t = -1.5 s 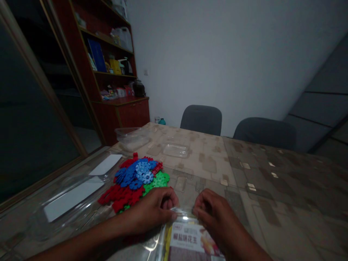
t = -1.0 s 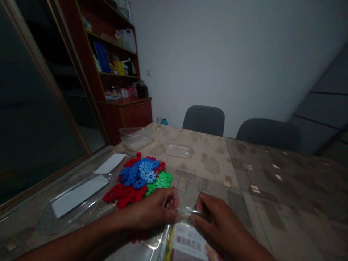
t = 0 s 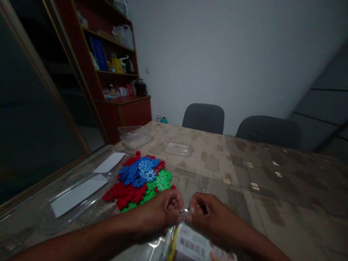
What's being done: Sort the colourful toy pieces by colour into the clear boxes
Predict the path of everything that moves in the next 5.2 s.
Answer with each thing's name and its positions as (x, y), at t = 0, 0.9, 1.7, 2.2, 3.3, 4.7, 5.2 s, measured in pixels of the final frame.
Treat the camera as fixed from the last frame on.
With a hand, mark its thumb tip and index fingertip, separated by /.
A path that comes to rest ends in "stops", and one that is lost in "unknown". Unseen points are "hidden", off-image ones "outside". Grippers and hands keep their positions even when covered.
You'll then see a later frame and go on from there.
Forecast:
clear plastic box: (196, 246) (191, 243) (189, 245) (190, 243) (196, 245) (200, 244) (198, 238)
clear lid with white and brown label: (196, 245) (192, 242) (190, 245) (191, 244) (196, 247) (201, 244) (199, 238)
left hand: (183, 221)/(179, 211) (180, 225)/(178, 216) (174, 235)/(177, 219) (180, 238)/(176, 216) (180, 240)/(180, 221) (184, 223)/(178, 210) (180, 208)/(169, 211)
right hand: (190, 218)/(196, 216) (186, 221)/(193, 223) (187, 225)/(189, 226) (200, 235)/(199, 228) (227, 253)/(235, 243) (232, 235)/(232, 232) (211, 217)/(222, 220)

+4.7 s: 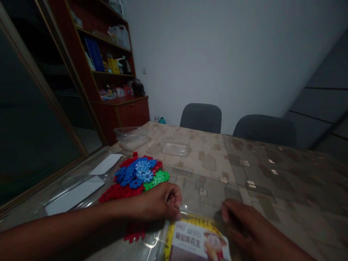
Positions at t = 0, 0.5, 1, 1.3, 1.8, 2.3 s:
clear plastic box: (197, 243) (194, 237) (193, 236) (191, 236) (185, 236) (189, 231)
clear lid with white and brown label: (198, 243) (194, 236) (192, 234) (190, 234) (183, 234) (188, 230)
bunch of yellow flower-shaped toy pieces: (195, 241) (191, 238) (189, 237) (187, 238) (181, 237) (186, 232)
left hand: (180, 223)/(175, 210) (176, 208)/(166, 212) (181, 198)/(172, 206) (180, 213)/(173, 208) (178, 214)/(178, 213) (175, 215)/(166, 213)
right hand: (228, 233)/(228, 230) (208, 216)/(219, 218) (185, 207)/(186, 207) (179, 204)/(182, 207) (171, 195)/(178, 205) (183, 195)/(188, 205)

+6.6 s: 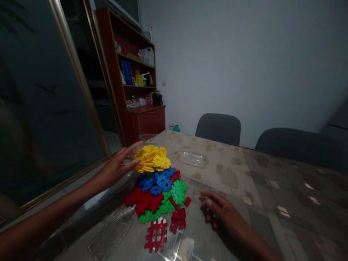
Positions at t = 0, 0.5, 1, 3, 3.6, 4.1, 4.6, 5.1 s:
clear plastic box: (151, 159) (148, 175) (152, 126) (154, 134) stops
bunch of yellow flower-shaped toy pieces: (152, 159) (160, 178) (173, 195) stops
left hand: (142, 159)/(142, 143) (143, 180)/(151, 167) (146, 123)/(143, 114) (216, 234)/(237, 245) (202, 208)/(208, 205) (208, 236)/(210, 234) (203, 234)/(207, 228) (202, 237)/(202, 230)
right hand: (205, 198)/(200, 196) (193, 191)/(189, 184) (206, 179)/(201, 171) unknown

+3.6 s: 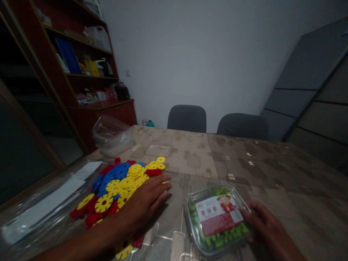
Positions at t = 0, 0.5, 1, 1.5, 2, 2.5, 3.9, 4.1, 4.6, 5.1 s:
clear box of green pieces with red-labelled lid: (217, 217) (192, 236) (183, 232) (176, 237) (172, 240) (169, 243) (169, 246) (171, 245) (172, 244) (170, 247)
left hand: (164, 194)/(172, 189) (167, 216)/(171, 213) (164, 216)/(169, 209) (163, 219)/(165, 213) (154, 221)/(158, 217) (154, 231)/(154, 223) (156, 239)/(155, 226) (158, 249)/(158, 222) (166, 228)/(155, 211) (160, 239)/(148, 224)
right hand: (241, 205)/(243, 211) (221, 204)/(220, 222) (189, 201)/(187, 211) (182, 207)/(182, 217) (177, 214)/(174, 216) (175, 221)/(172, 221) (172, 234)/(175, 225) (173, 231)/(180, 222) (169, 226)/(177, 220) (156, 223)/(160, 223)

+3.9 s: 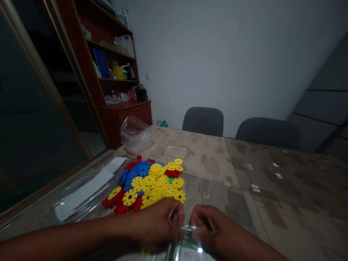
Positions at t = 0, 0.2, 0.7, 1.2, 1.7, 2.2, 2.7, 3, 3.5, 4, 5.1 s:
clear box of green pieces with red-labelled lid: (193, 253) (195, 252) (197, 252) (194, 255) (187, 257) (190, 256) outside outside outside outside outside
left hand: (179, 242)/(178, 229) (184, 253)/(181, 225) (191, 234)/(177, 214) (183, 243)/(170, 225) (181, 247)/(174, 234) (181, 243)/(179, 233) (182, 256)/(183, 240) outside/(180, 246) outside/(181, 246) outside/(184, 248) outside/(187, 258)
right hand: (196, 241)/(198, 232) (197, 237)/(203, 229) (194, 232)/(200, 227) (179, 226)/(183, 226) (174, 228)/(178, 236) (203, 244)/(204, 244) unknown

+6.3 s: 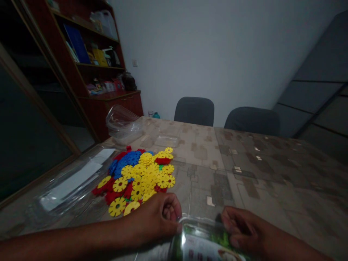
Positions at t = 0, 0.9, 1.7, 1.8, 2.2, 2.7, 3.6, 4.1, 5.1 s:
clear box of green pieces with red-labelled lid: (207, 246) (206, 245) (202, 241) (201, 240) (198, 239) (198, 239) (205, 241) stops
left hand: (182, 232)/(177, 219) (187, 241)/(184, 217) (182, 233)/(179, 212) (183, 230)/(179, 210) (186, 228)/(175, 214) (183, 213)/(179, 219) (211, 216)/(208, 210) (224, 228)/(218, 217) (224, 232)/(220, 217)
right hand: (226, 244)/(235, 236) (230, 252)/(239, 237) (226, 243)/(235, 235) (212, 228)/(216, 226) (182, 210)/(184, 211) (182, 212)/(187, 214) (236, 216)/(238, 234) (230, 218)/(230, 225) (233, 227)/(230, 222)

